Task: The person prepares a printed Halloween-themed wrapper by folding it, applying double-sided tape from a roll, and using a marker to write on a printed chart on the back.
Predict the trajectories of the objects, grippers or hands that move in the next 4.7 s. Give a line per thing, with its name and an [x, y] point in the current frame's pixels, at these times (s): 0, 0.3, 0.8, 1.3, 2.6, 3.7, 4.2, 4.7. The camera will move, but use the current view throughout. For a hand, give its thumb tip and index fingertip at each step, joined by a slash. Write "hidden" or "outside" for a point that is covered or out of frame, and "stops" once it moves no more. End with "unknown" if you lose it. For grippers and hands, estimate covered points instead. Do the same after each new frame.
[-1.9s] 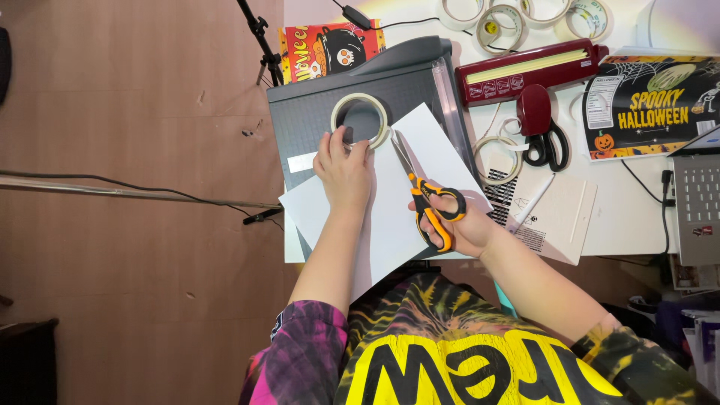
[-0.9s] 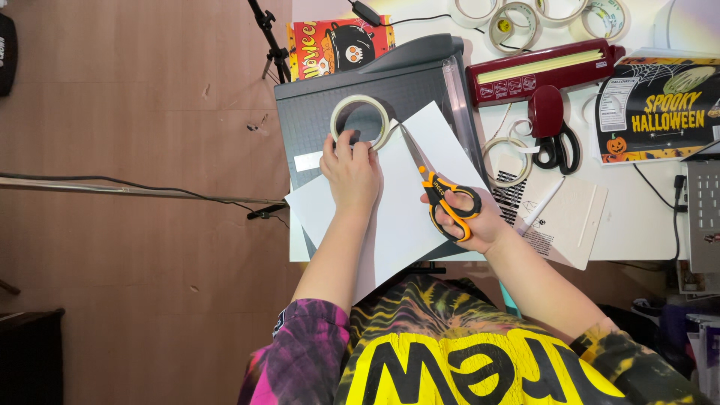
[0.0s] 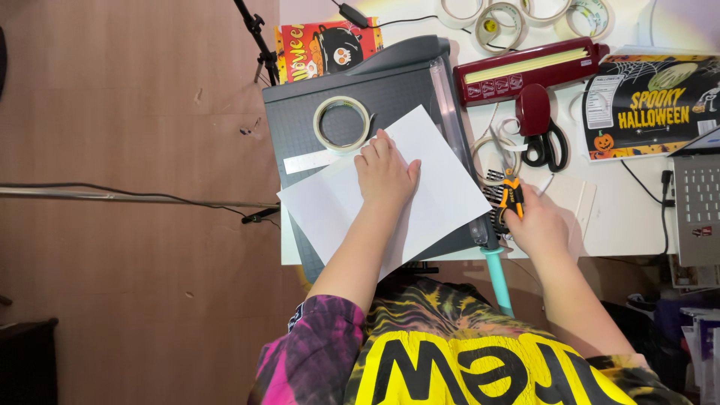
printed Halloween paper wrapper: [384, 199] [384, 199] [384, 199] [384, 199] [383, 204] [399, 190] [398, 189] [378, 197]
left hand: [419, 163]/[382, 137] [426, 164]/[386, 131] [411, 172]/[382, 145] [390, 175]/[374, 149] [317, 217]/[273, 201] [401, 268]/[382, 221] stops
right hand: [504, 210]/[521, 185] [502, 208]/[517, 182] [478, 179]/[475, 166] [397, 164]/[385, 136] [391, 270]/[392, 227] [395, 268]/[389, 247] [401, 264]/[405, 244] [429, 223]/[433, 198]

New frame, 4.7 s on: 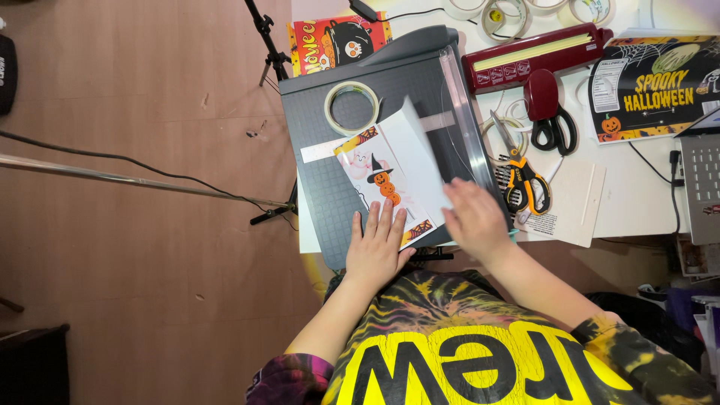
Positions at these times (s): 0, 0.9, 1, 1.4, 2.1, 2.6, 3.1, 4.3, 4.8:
printed Halloween paper wrapper: [396, 181] [398, 179] [398, 179] [393, 182] [371, 195] [363, 199] [386, 170] [387, 181] [377, 153]
thin white double-sided tape roll: [504, 141] [504, 141] [504, 141] [504, 141] [504, 141] [504, 141] [504, 141] [516, 123] [474, 161]
left hand: [415, 251]/[404, 210] [415, 250]/[404, 210] [415, 250]/[404, 210] [411, 247]/[400, 212] [344, 248]/[323, 223] [322, 231]/[305, 201] [376, 220]/[372, 191] [398, 248]/[399, 227] [391, 224]/[390, 216]
right hand: [445, 206]/[449, 181] [421, 229]/[410, 220] [420, 229]/[411, 221] [425, 226]/[430, 200] [412, 250]/[403, 233] [397, 279]/[382, 245] [427, 223]/[420, 206] [517, 133]/[517, 125] [467, 192]/[472, 182]

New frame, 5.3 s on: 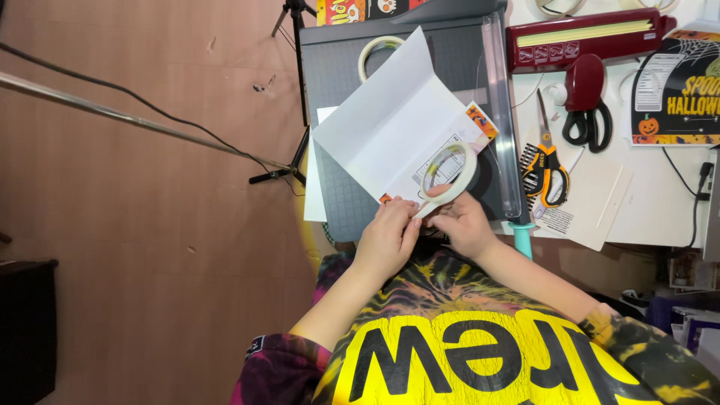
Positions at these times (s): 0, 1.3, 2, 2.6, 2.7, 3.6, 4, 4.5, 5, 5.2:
thin white double-sided tape roll: [448, 173] [485, 151] [431, 159] [430, 156] [429, 156] [428, 156] [432, 155] [463, 135] stops
left hand: [422, 221]/[419, 211] [406, 236]/[405, 201] [390, 237]/[385, 196] [385, 233]/[383, 197] [384, 235]/[383, 197] unknown
right hand: [428, 214]/[428, 194] [435, 154]/[451, 149] [387, 175]/[395, 167] [387, 174]/[394, 165] [387, 173]/[394, 165] [388, 173]/[394, 165] [391, 174]/[397, 162] [420, 154]/[425, 146] [419, 150]/[426, 140] [420, 150]/[426, 140]

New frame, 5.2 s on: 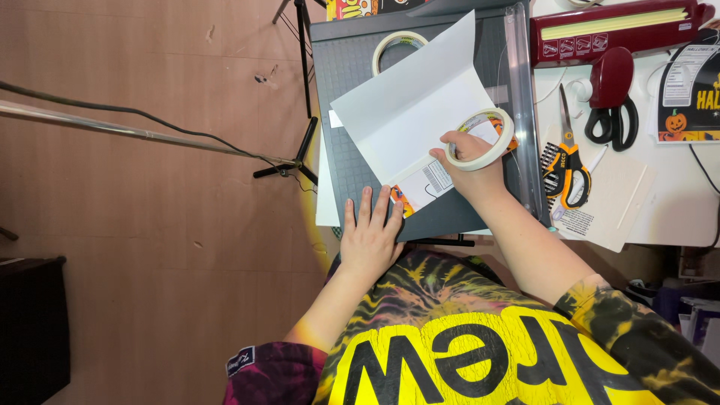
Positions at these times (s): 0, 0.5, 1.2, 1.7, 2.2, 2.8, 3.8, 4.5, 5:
printed Halloween paper wrapper: [423, 117] [425, 117] [425, 118] [409, 126] [403, 125] stops
thin white double-sided tape roll: [480, 139] [477, 140] [476, 138] [443, 155] [495, 153] [503, 152] [493, 146] stops
left hand: [401, 238]/[401, 203] [425, 242]/[405, 196] [416, 220]/[401, 178] [431, 210]/[423, 172] [439, 213]/[413, 169] [443, 213]/[417, 169] [448, 211]/[416, 162] [452, 212]/[429, 156] [419, 203]/[392, 164]
right hand: [436, 151]/[443, 140] [436, 149]/[442, 139] [436, 148]/[442, 137] [405, 179]/[407, 161] [449, 161]/[448, 147] [458, 156]/[463, 150] stops

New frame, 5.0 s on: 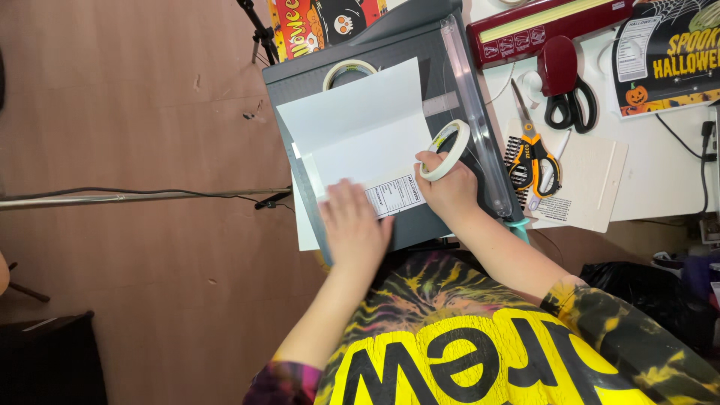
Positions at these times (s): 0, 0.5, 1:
thin white double-sided tape roll: [446, 151] [469, 147] [472, 143]
left hand: [389, 217]/[354, 184] [435, 203]/[413, 168] [436, 200]/[413, 166]
right hand: [418, 166]/[419, 160] [428, 163]/[431, 153] [437, 159]/[439, 155]

